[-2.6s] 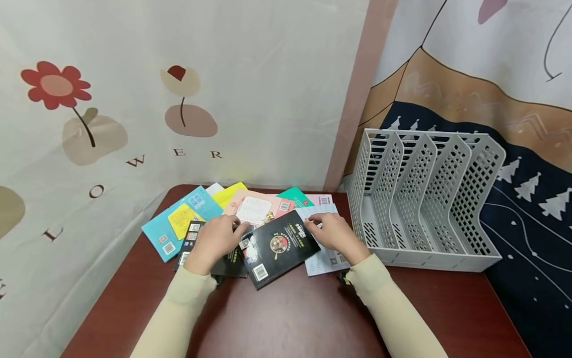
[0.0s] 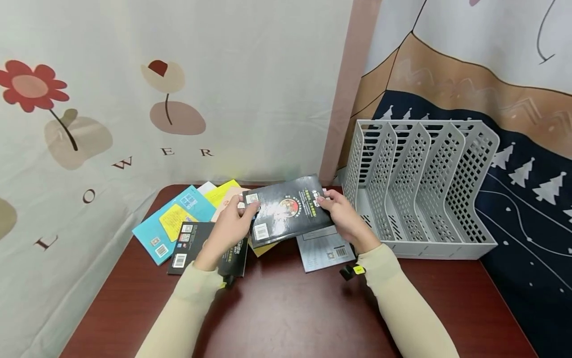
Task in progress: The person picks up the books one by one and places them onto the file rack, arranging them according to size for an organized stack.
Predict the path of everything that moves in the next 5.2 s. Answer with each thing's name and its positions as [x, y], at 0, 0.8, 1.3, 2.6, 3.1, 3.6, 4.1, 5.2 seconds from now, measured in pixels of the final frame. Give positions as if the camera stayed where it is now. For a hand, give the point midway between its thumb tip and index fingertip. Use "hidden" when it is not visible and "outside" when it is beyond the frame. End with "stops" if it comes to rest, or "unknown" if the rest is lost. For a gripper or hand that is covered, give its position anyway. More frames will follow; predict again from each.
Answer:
black paperback book: [287, 210] [304, 204] [303, 224] [302, 198] [310, 202] [323, 195] [360, 174] [412, 159]
left hand: [245, 204] [262, 188] [277, 212] [273, 193] [280, 197] [284, 195] [312, 213] [356, 225]
right hand: [309, 199] [327, 188] [315, 197] [322, 185] [315, 191] [328, 183] [366, 165] [417, 154]

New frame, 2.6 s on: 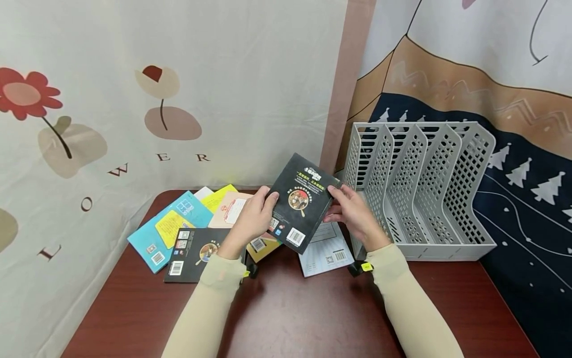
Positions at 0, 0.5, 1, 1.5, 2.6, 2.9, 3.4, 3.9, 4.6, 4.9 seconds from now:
black paperback book: [299, 202] [307, 206] [321, 198] [357, 177] [409, 161] [382, 169] [364, 191] stops
left hand: [270, 197] [277, 201] [281, 198] [310, 217] [354, 228] stops
right hand: [320, 189] [313, 194] [326, 187] [363, 167] [414, 156] [384, 170] [356, 192] [349, 198] [345, 193] [349, 197]

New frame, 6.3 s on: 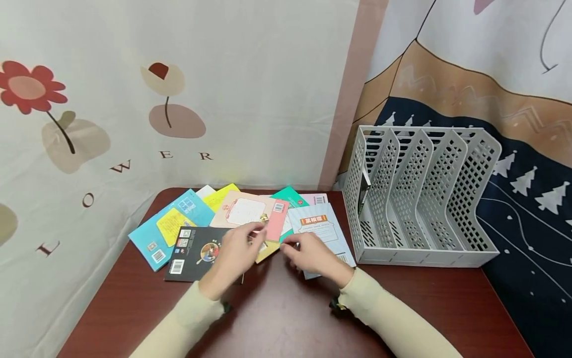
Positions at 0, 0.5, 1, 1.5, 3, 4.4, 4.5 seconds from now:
black paperback book: [205, 255] [205, 255] [209, 256] [209, 255] [305, 203] [306, 222] [305, 220]
left hand: [258, 229] [193, 241] [166, 247] [169, 246] [261, 195] [283, 209] [282, 207]
right hand: [272, 248] [241, 266] [234, 275] [228, 264] [322, 193] [318, 197] [318, 197]

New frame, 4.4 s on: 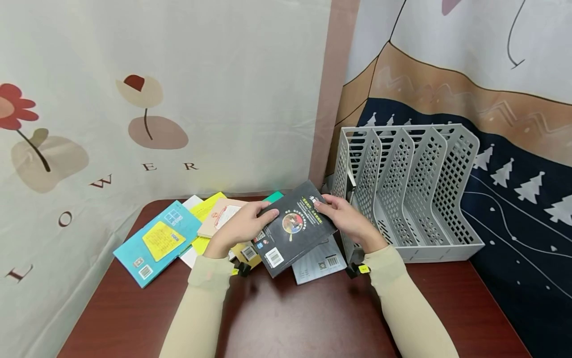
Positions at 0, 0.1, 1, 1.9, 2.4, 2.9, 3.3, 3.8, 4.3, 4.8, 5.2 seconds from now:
black paperback book: [293, 227] [292, 225] [293, 211] [321, 204] [370, 202] [393, 203] [387, 188] [370, 182] [358, 186] [354, 194] [352, 194]
left hand: [270, 215] [269, 212] [266, 205] [274, 216] [286, 222] [300, 229] [318, 227] [337, 229] [346, 242] stops
right hand: [305, 201] [305, 201] [303, 199] [332, 190] [382, 182] [404, 185] [395, 184] [373, 184] [356, 187] [347, 182] [344, 185]

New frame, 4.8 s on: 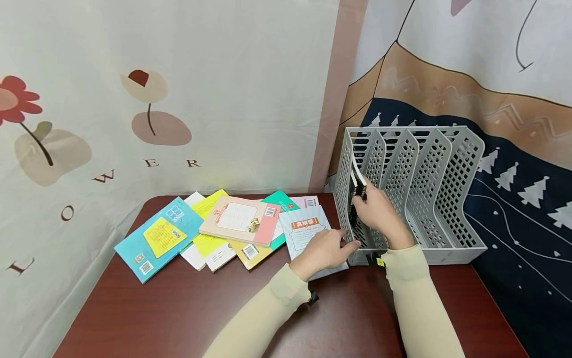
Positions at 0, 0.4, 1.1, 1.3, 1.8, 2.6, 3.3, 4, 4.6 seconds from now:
left hand: [348, 245] [348, 243] [348, 240] [348, 240] [344, 238] [291, 211] [237, 200] [208, 206] [207, 205]
right hand: [350, 183] [347, 186] [348, 187] [351, 194] [360, 196] [329, 204] [281, 220] [266, 226] [267, 227]

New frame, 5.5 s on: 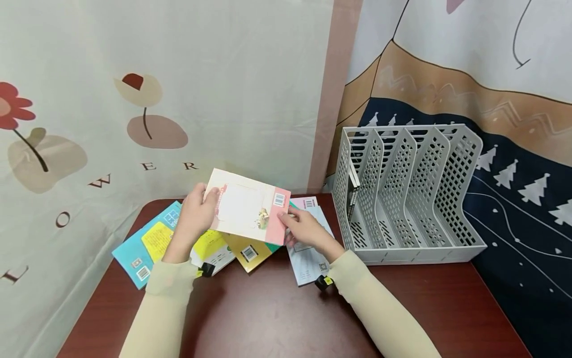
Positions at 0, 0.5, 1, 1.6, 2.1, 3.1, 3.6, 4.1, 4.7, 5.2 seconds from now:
pink paperback book: [246, 207] [279, 204] [279, 210] [283, 236] [283, 228] [282, 204] [283, 206] [293, 218] [295, 218] [306, 209]
left hand: [208, 190] [239, 191] [241, 197] [254, 208] [246, 200] [257, 200] [257, 198] [268, 206] [269, 210] [269, 213]
right hand: [270, 214] [298, 195] [297, 200] [290, 220] [288, 216] [291, 205] [299, 198] [303, 196] [304, 195] [316, 190]

